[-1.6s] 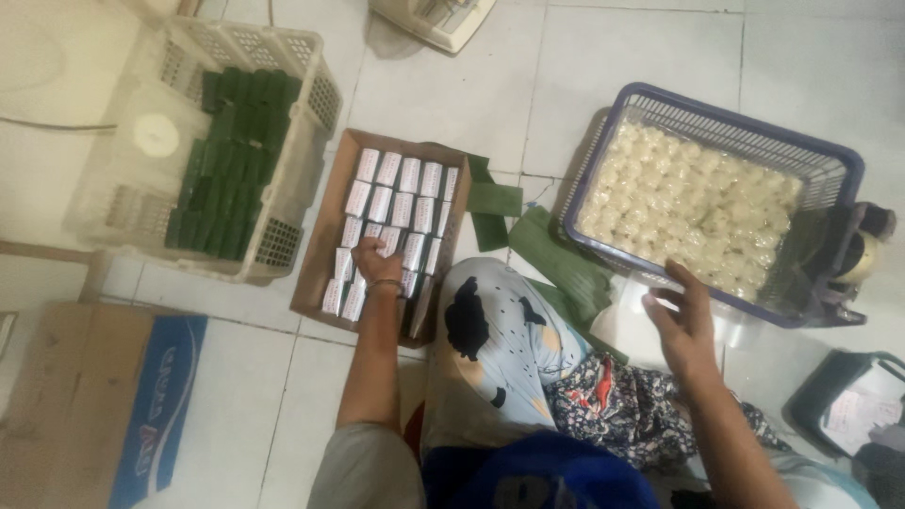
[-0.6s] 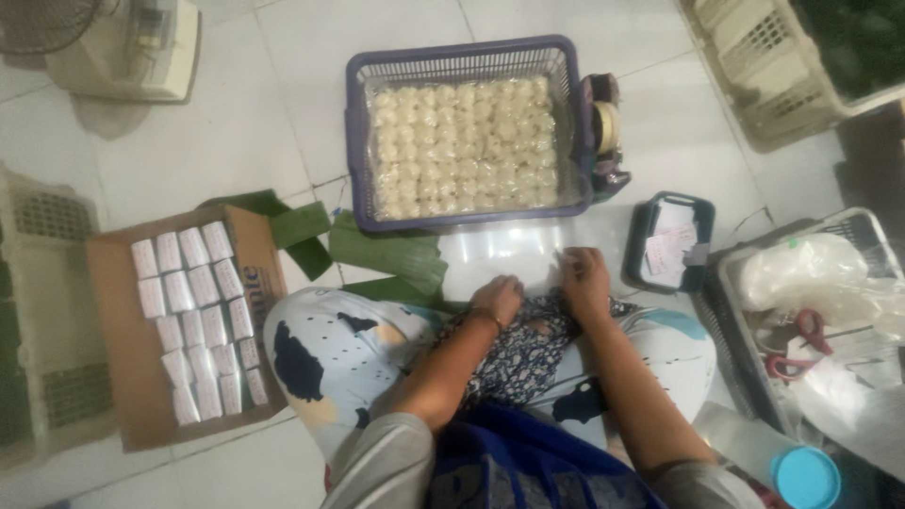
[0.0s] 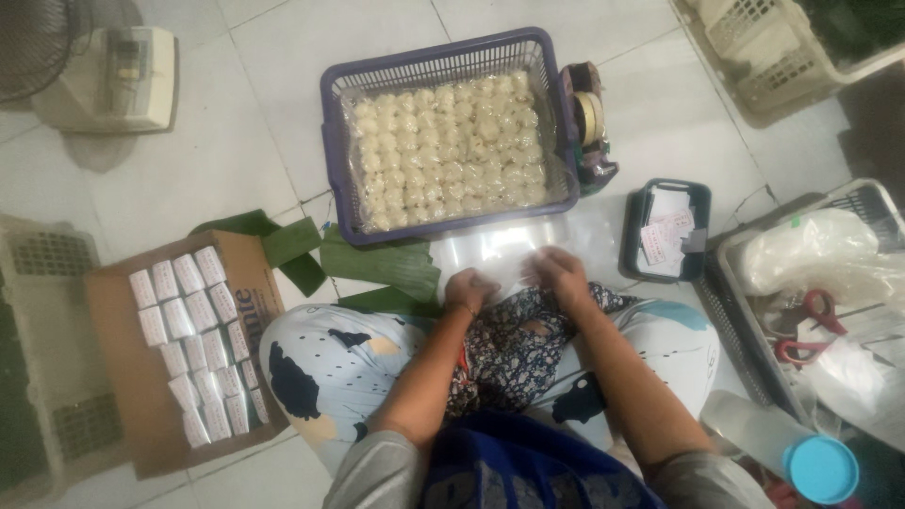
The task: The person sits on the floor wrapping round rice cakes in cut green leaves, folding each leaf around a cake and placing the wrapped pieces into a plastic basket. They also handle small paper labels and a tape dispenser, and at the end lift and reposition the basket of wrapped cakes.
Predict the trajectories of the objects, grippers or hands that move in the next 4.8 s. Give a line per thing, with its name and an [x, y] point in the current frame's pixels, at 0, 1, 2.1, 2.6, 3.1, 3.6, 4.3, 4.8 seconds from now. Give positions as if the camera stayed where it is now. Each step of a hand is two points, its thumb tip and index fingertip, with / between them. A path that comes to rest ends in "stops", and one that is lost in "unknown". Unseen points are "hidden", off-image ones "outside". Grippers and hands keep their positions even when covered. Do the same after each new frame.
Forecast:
translucent plastic wrapping sheet: [506, 269] [394, 210] [465, 160] [438, 233] [435, 252] [431, 245] [459, 240] [463, 266]
round white rice cake: hidden hidden [476, 164] [472, 238] [440, 268] [424, 261] [451, 250] [461, 264]
left hand: [504, 280]/[488, 279] [363, 201]/[357, 198] [478, 160]/[475, 157] [434, 241]/[445, 218] [402, 255]/[429, 216] [432, 262]/[367, 228] [467, 257]/[460, 226] [451, 252]/[461, 250]
right hand: [535, 253]/[528, 253] [508, 282]/[505, 275] [506, 281]/[501, 274] [468, 258]/[477, 223] [446, 286]/[441, 266] [451, 259]/[466, 229] [457, 274]/[468, 238] [466, 267]/[467, 245]

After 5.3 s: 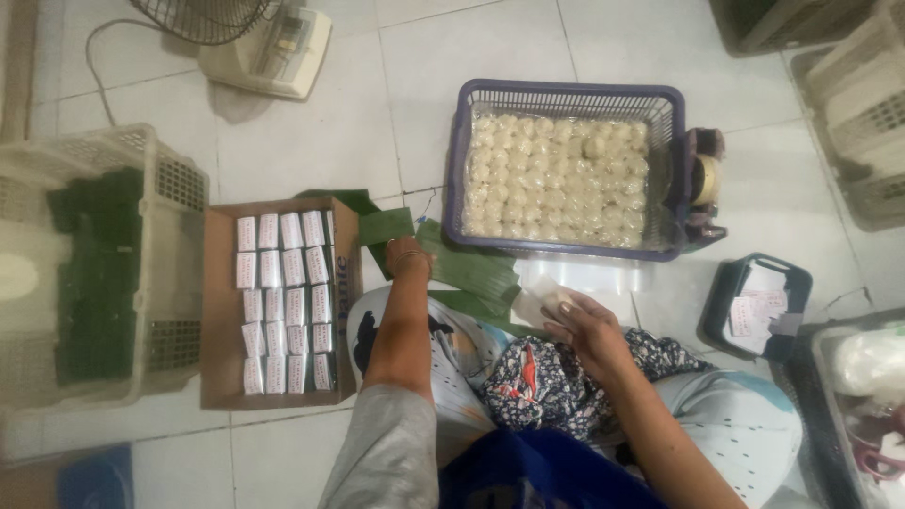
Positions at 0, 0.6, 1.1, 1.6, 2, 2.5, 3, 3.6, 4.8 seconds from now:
translucent plastic wrapping sheet: [539, 304] [564, 304] [567, 313] [589, 319] [555, 302] hidden hidden hidden hidden
round white rice cake: [554, 303] [583, 306] [593, 318] [613, 322] [566, 302] hidden hidden hidden hidden
green banana leaf wrapper: [464, 267] [467, 272] [472, 272] [465, 262] [547, 323] [596, 312] [598, 292] [594, 292] [604, 277]
left hand: [437, 254]/[405, 241] [443, 258]/[423, 249] [448, 253]/[431, 247] [425, 245]/[424, 246] [493, 275]/[532, 293] [564, 294]/[568, 263] [592, 305]/[578, 269] [577, 298]/[568, 277] [528, 262]/[527, 260]
right hand: [566, 306]/[556, 293] [589, 314]/[582, 300] [597, 324]/[592, 312] [609, 321]/[611, 309] [578, 306]/[566, 289] [585, 311]/[573, 308] [596, 306]/[615, 279] [594, 305]/[604, 284] [594, 276]/[609, 258]

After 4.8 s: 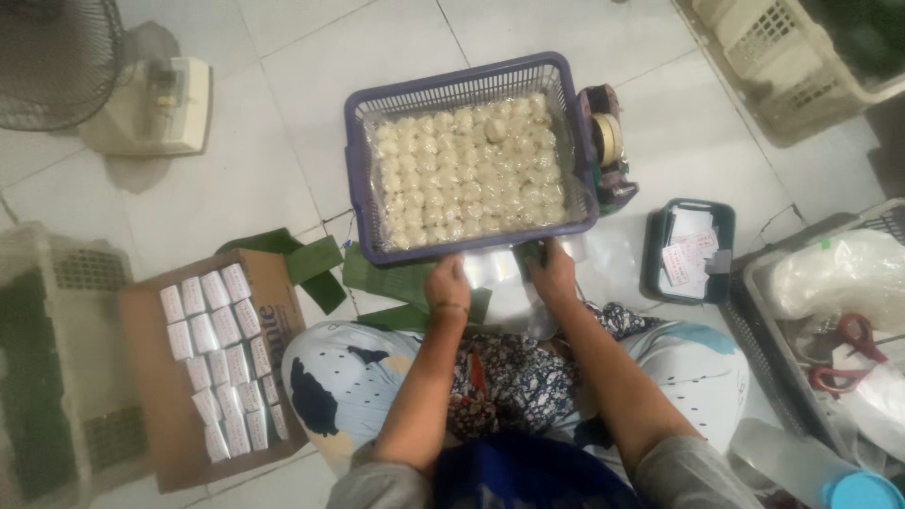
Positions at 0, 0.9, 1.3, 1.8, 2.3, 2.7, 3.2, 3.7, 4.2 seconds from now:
green banana leaf wrapper: [533, 256] [480, 284] [487, 298] [490, 297] [483, 301] [470, 301] [474, 293] [467, 302] [462, 296]
clear plastic film sheet: [495, 267] [493, 291] [499, 301] [493, 300] [486, 304] [472, 305] stops
small printed paper label: hidden hidden hidden [689, 242] [691, 245] [690, 234] [629, 256] [490, 296] [480, 295]
left hand: [460, 258]/[460, 256] [481, 283]/[475, 257] [502, 296]/[488, 275] [498, 290]/[490, 265] [492, 292]/[486, 268] [481, 294]/[470, 268] [489, 287]/[477, 261] [488, 297]/[473, 265] [475, 282]/[465, 259]
right hand: [529, 256]/[540, 234] [501, 281]/[498, 274] [531, 295]/[530, 288] [661, 259]/[675, 259] [676, 253]/[683, 249] [668, 243]/[674, 245] [645, 249]/[632, 253] [508, 304]/[507, 281] [486, 331]/[491, 280]

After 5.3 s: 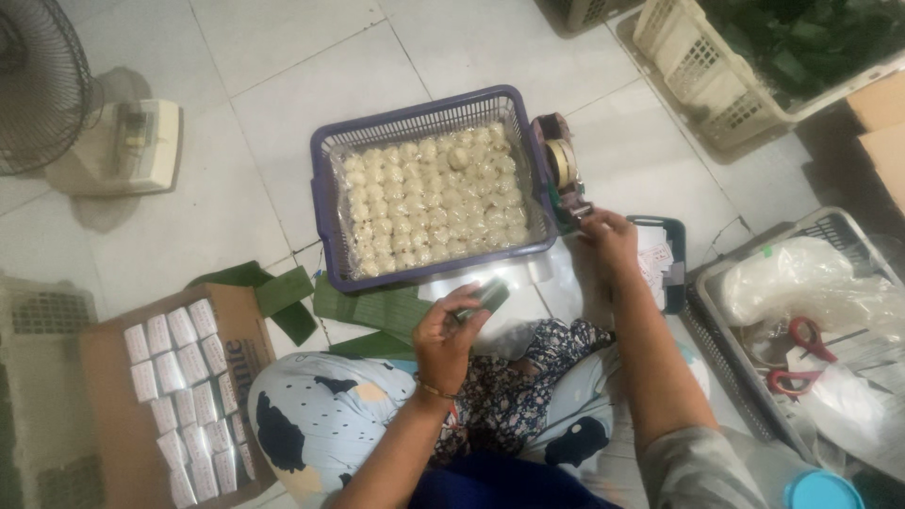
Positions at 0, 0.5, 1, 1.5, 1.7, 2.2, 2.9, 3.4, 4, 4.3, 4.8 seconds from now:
green banana leaf wrapper: [484, 300] [466, 300] [440, 333] [254, 355] [163, 409] hidden hidden hidden hidden hidden hidden
clear plastic film sheet: [484, 300] [466, 300] [440, 333] [254, 355] [161, 409] hidden hidden hidden hidden hidden hidden
small printed paper label: hidden hidden hidden [246, 355] [152, 410] [156, 412] stops
translucent plastic wrapping sheet: hidden hidden hidden hidden hidden hidden [496, 308] [486, 311] [468, 141] [484, 82] [401, 109]
left hand: [483, 314]/[477, 304] [474, 321]/[474, 317] [446, 342]/[439, 337] [276, 362]/[242, 368] [193, 398]/[173, 407] [198, 372]/[156, 384] [527, 358]/[516, 346] [464, 309]/[465, 310] [465, 138]/[465, 111] [489, 95]/[491, 76] [389, 102]/[382, 103]
right hand: [590, 221]/[587, 220] [541, 262]/[533, 258] [466, 332]/[455, 306] [380, 338]/[371, 286] [391, 339]/[386, 300] [414, 367]/[411, 346] [573, 291]/[573, 289] [540, 291]/[536, 289] [524, 297]/[521, 290] [522, 291]/[519, 286] [517, 293]/[515, 289]

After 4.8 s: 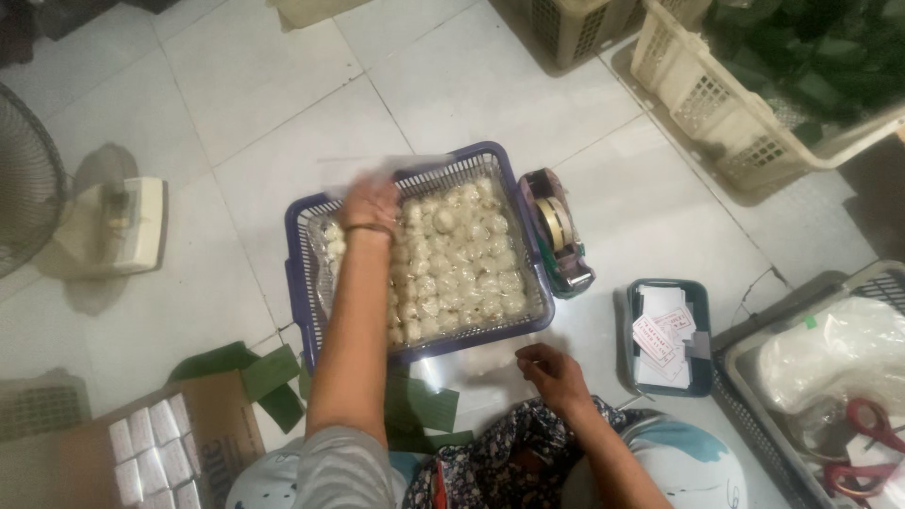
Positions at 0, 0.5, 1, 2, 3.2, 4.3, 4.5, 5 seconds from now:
translucent plastic wrapping sheet: [379, 170] [451, 206] [450, 252] [385, 401] [472, 393] [370, 468] [392, 454] hidden
round white rice cake: hidden hidden [461, 259] [372, 432] [479, 397] [380, 466] [395, 461] hidden
left hand: [362, 168]/[357, 168] [434, 234]/[464, 196] [457, 253]/[458, 250] [364, 432]/[331, 372] [432, 384]/[430, 372] [316, 481]/[374, 448] [320, 459]/[393, 417] [405, 447]/[397, 406]
right hand: [520, 363]/[519, 356] [523, 362]/[521, 354] [525, 347]/[524, 336] [382, 437]/[380, 418] [480, 402]/[481, 372] [390, 469]/[385, 443] [404, 463]/[411, 439] [415, 453]/[418, 428]

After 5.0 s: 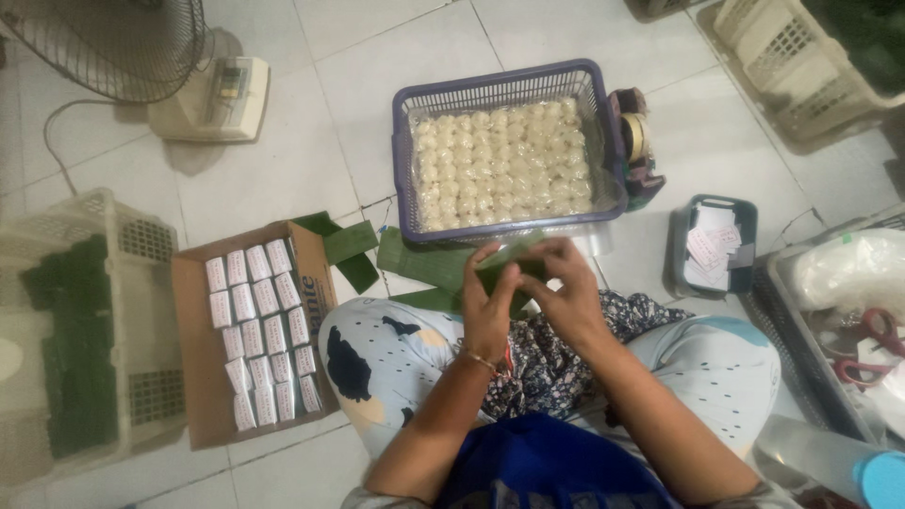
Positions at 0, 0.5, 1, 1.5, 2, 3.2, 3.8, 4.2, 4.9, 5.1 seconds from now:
green banana leaf wrapper: [512, 266] [511, 271] [526, 276] [562, 248] [551, 248] [540, 286] [544, 283] [544, 287] [532, 284] [519, 279]
clear plastic film sheet: hidden hidden [522, 258] [524, 265] [495, 259] [534, 296] [525, 295] [523, 298] [517, 294] [509, 286]
small printed paper label: hidden hidden hidden hidden hidden [719, 247] [712, 240] [711, 245] [715, 243] [659, 245]
left hand: [511, 272]/[498, 250] [504, 281]/[484, 240] [502, 277]/[495, 269] [508, 252]/[497, 251] [459, 265]/[455, 265] [538, 291]/[524, 267] [534, 288]/[524, 262] [532, 289]/[525, 265] [524, 283]/[516, 262] [516, 278]/[505, 254]
right hand: [516, 280]/[519, 262] [517, 286]/[512, 270] [523, 300]/[535, 289] [559, 260]/[570, 236] [548, 254]/[556, 234] [553, 294]/[550, 285] [692, 248]/[698, 242] [688, 251]/[702, 239] [721, 235]/[721, 230] [667, 242]/[651, 248]

